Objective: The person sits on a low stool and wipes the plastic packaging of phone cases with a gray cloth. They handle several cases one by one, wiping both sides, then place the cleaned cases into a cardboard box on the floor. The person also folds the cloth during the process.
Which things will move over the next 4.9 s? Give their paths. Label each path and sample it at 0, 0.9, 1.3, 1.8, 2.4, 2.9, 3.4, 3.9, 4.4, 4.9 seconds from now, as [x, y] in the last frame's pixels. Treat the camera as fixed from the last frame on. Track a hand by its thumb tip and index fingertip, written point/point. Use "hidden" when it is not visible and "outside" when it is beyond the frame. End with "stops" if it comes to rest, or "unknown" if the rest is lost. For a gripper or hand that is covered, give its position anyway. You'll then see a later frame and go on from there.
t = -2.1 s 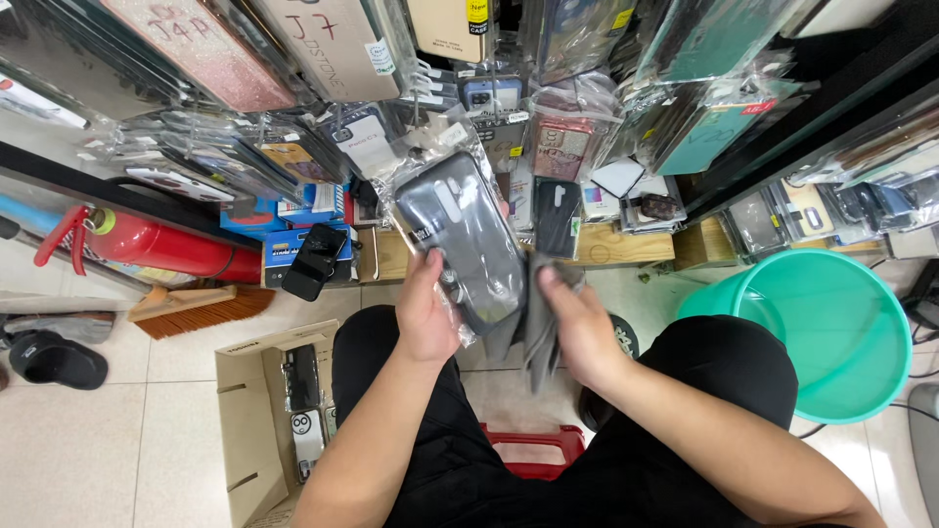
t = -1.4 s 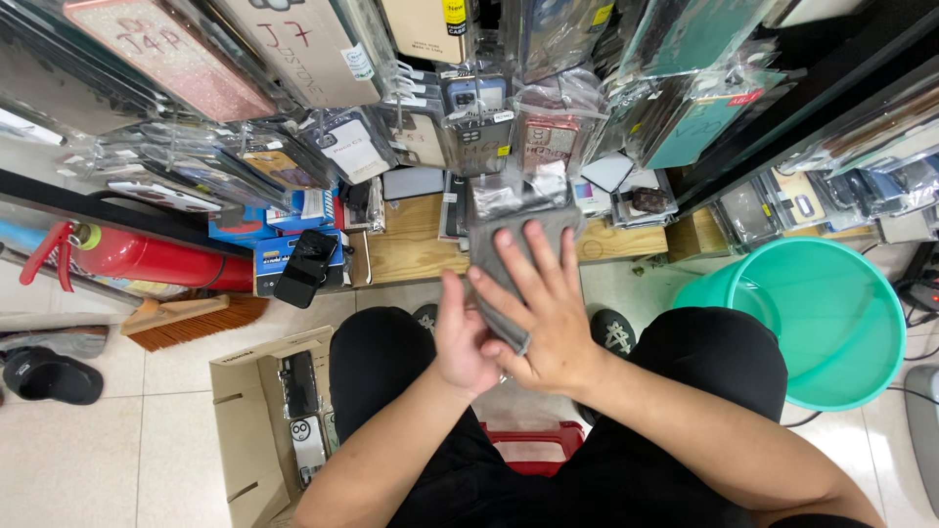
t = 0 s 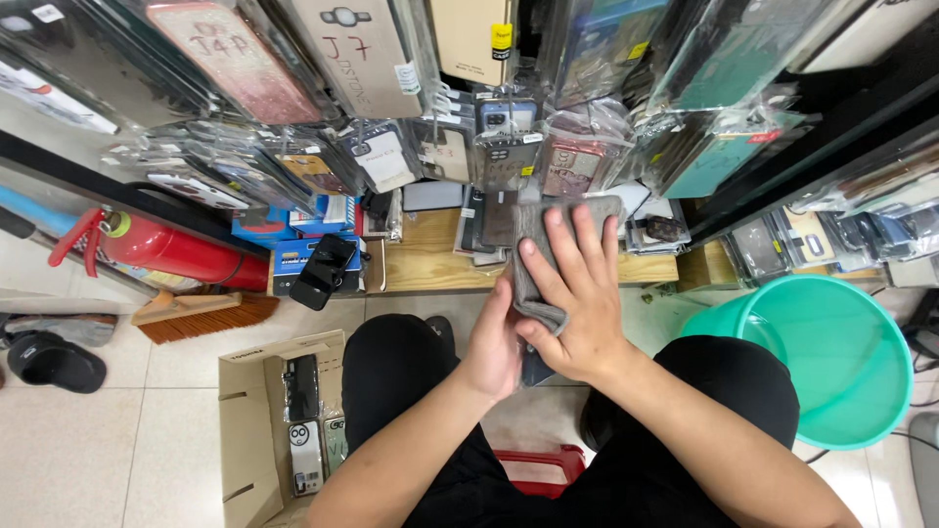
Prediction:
black phone case in clear plastic bag: [537, 301] [421, 217] [491, 228] [512, 252] [489, 249] [448, 238] [473, 252] [498, 239] [473, 244] [561, 348]
gray cloth: [558, 257] [483, 359] [570, 306] [562, 316] [624, 259] [607, 243] [554, 309] [611, 271] [499, 317] [561, 259]
left hand: [508, 269]/[541, 236] [382, 231]/[373, 207] [512, 267]/[511, 261] [521, 286]/[516, 286] [514, 289]/[509, 269] [489, 276]/[478, 264] [515, 289]/[502, 273] [526, 263]/[503, 242] [420, 250]/[482, 208] [560, 307]/[595, 279]
right hand: [516, 333]/[518, 245] [499, 381]/[460, 342] [617, 240]/[568, 237] [602, 248]/[554, 253] [700, 207]/[631, 181] [623, 278]/[606, 234] [538, 276]/[542, 279] [571, 259]/[580, 254] [477, 416]/[448, 349] [562, 295]/[551, 221]

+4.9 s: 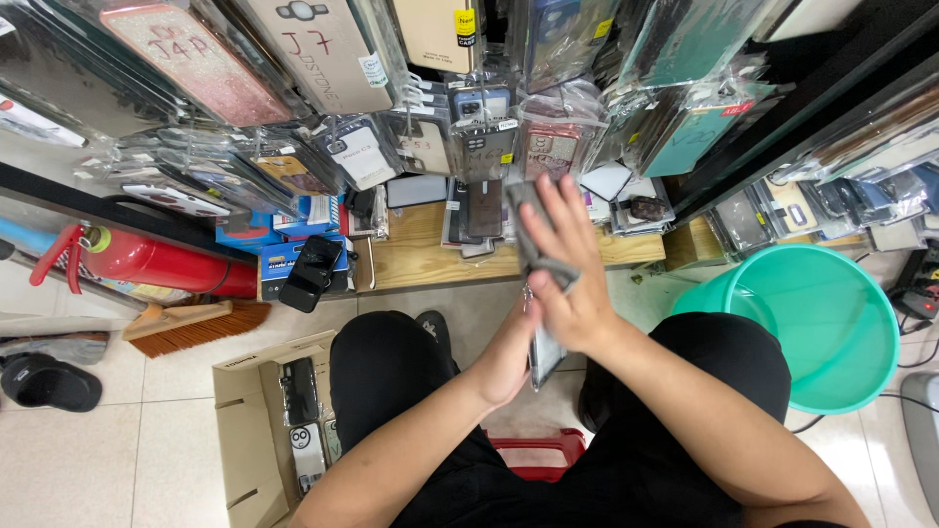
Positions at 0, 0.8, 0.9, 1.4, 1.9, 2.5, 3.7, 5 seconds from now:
black phone case in clear plastic bag: [543, 330] [454, 248] [476, 257] [546, 301] [470, 234] [579, 316] [556, 342] [519, 317]
gray cloth: [534, 242] [497, 315] [510, 304] [590, 221] [484, 316] [581, 215] [564, 248] [560, 263]
left hand: [538, 290]/[572, 259] [434, 243]/[451, 223] [457, 248]/[477, 227] [540, 302]/[544, 247] [412, 230]/[473, 207] [588, 338]/[579, 256] [559, 325]/[556, 250] [521, 297]/[519, 264]
right hand: [538, 278]/[522, 204] [498, 361]/[483, 282] [504, 341]/[494, 266] [601, 213]/[573, 181] [465, 386]/[446, 317] [614, 201]/[568, 183] [579, 258]/[551, 202] [580, 285]/[536, 245]

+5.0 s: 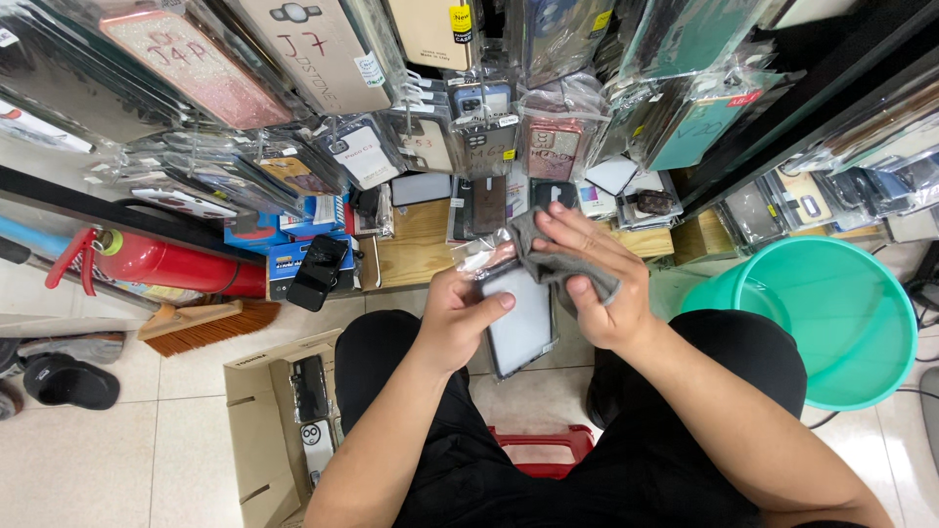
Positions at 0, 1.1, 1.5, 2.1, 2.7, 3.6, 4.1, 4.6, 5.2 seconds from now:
black phone case in clear plastic bag: [518, 315] [529, 349] [526, 365] [509, 301] [515, 307] [495, 385] [500, 359] [490, 338] [506, 399]
gray cloth: [558, 261] [524, 272] [532, 284] [568, 249] [523, 247] [469, 284] [501, 278] [528, 271] [492, 288]
left hand: [520, 295]/[518, 262] [517, 322]/[520, 259] [532, 315]/[539, 260] [508, 293]/[496, 224] [528, 325]/[510, 241] [501, 346]/[497, 289] [483, 336]/[484, 268] [485, 314]/[472, 236] [498, 341]/[512, 293]
right hand: [577, 283]/[534, 243] [537, 323]/[498, 276] [523, 346]/[482, 294] [626, 220]/[588, 225] [529, 250]/[512, 212] [463, 352]/[438, 298] [512, 321]/[485, 282] [543, 314]/[510, 244] [485, 364]/[453, 305]

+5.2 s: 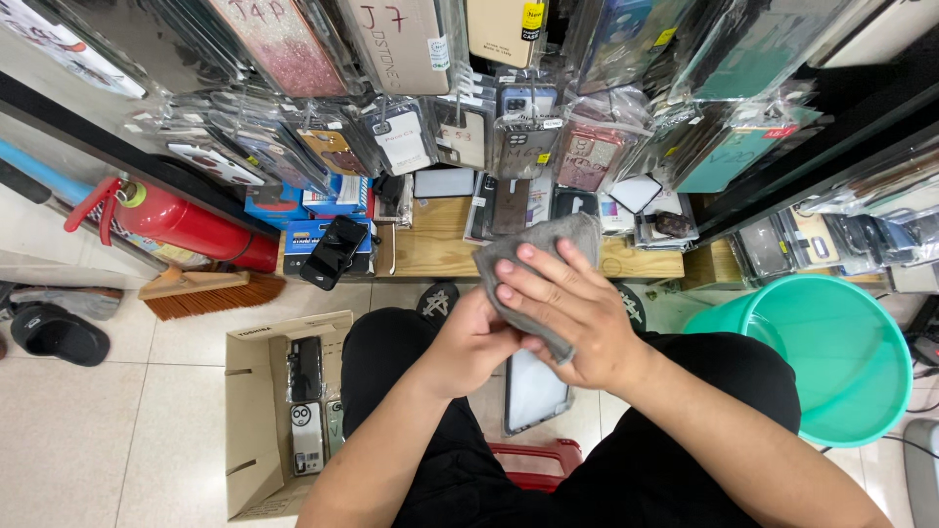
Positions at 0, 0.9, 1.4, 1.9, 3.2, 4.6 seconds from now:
black phone case in clear plastic bag: [536, 387] [525, 308] [562, 359] [537, 325] [488, 295] [475, 252]
gray cloth: [538, 276] [589, 270] [576, 258] [606, 244] [569, 310] [488, 340]
left hand: [532, 331]/[553, 285] [514, 305]/[508, 221] [552, 346]/[573, 270] [523, 320]/[524, 236] [451, 244]/[446, 224] [442, 237]/[474, 205]
right hand: [524, 349]/[496, 289] [585, 289]/[556, 278] [580, 263]/[564, 222] [622, 225]/[604, 227] [595, 260]/[564, 288] [474, 419]/[454, 340]

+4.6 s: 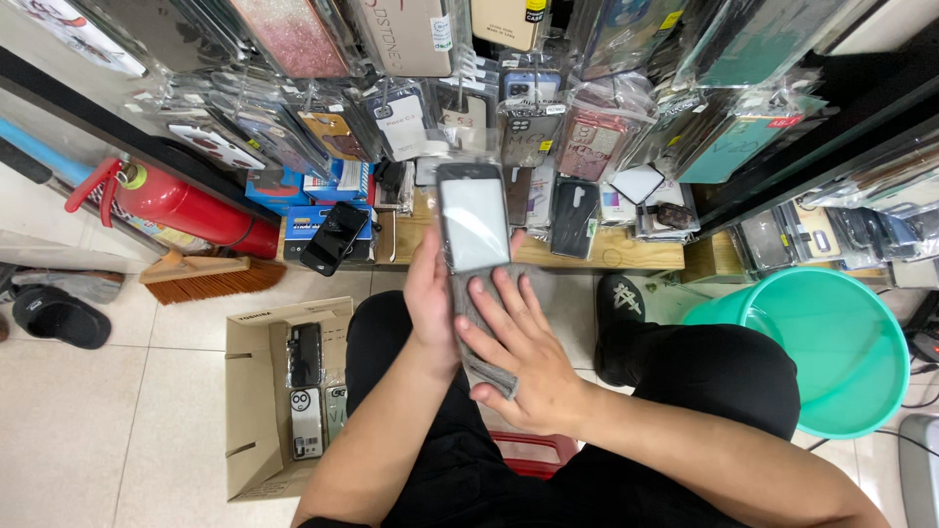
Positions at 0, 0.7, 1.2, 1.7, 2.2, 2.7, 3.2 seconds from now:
black phone case in clear plastic bag: [475, 235] [563, 331] [543, 327] [536, 339] [466, 278] [503, 237] [534, 307]
gray cloth: [487, 323] [595, 230] [591, 257] [561, 264] [588, 256] [501, 298] [580, 237]
left hand: [442, 219]/[475, 188] [583, 313]/[592, 245] [542, 308]/[567, 246] [520, 324]/[547, 273] [417, 208]/[453, 190] [447, 208]/[526, 199] [520, 255]/[528, 250]
right hand: [472, 400]/[453, 322] [611, 241]/[579, 180] [603, 309]/[569, 229] [579, 295]/[541, 240] [613, 235]/[594, 235] [484, 369]/[471, 290] [620, 185]/[622, 215]

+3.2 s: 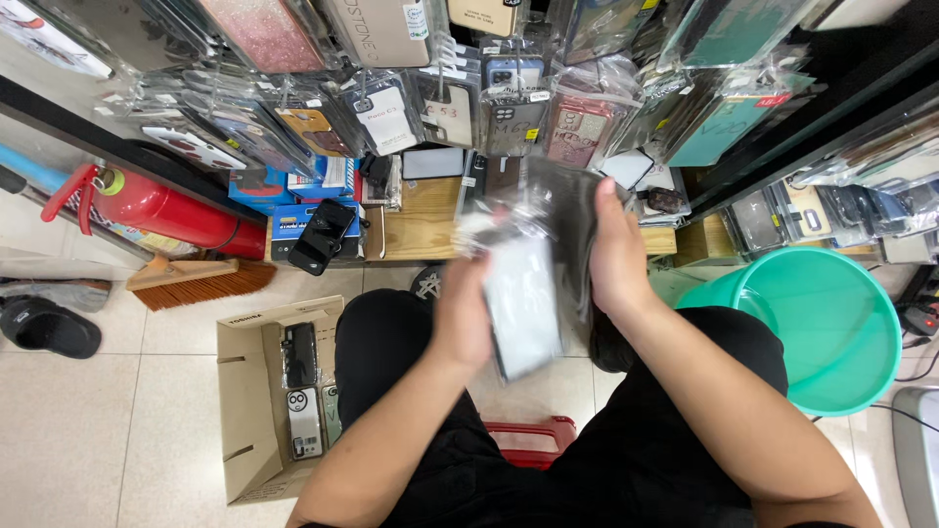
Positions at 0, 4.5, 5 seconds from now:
black phone case in clear plastic bag: [521, 301] [315, 340] [313, 346]
left hand: [505, 249]/[514, 242] [348, 360]/[319, 348] [350, 360]/[321, 353]

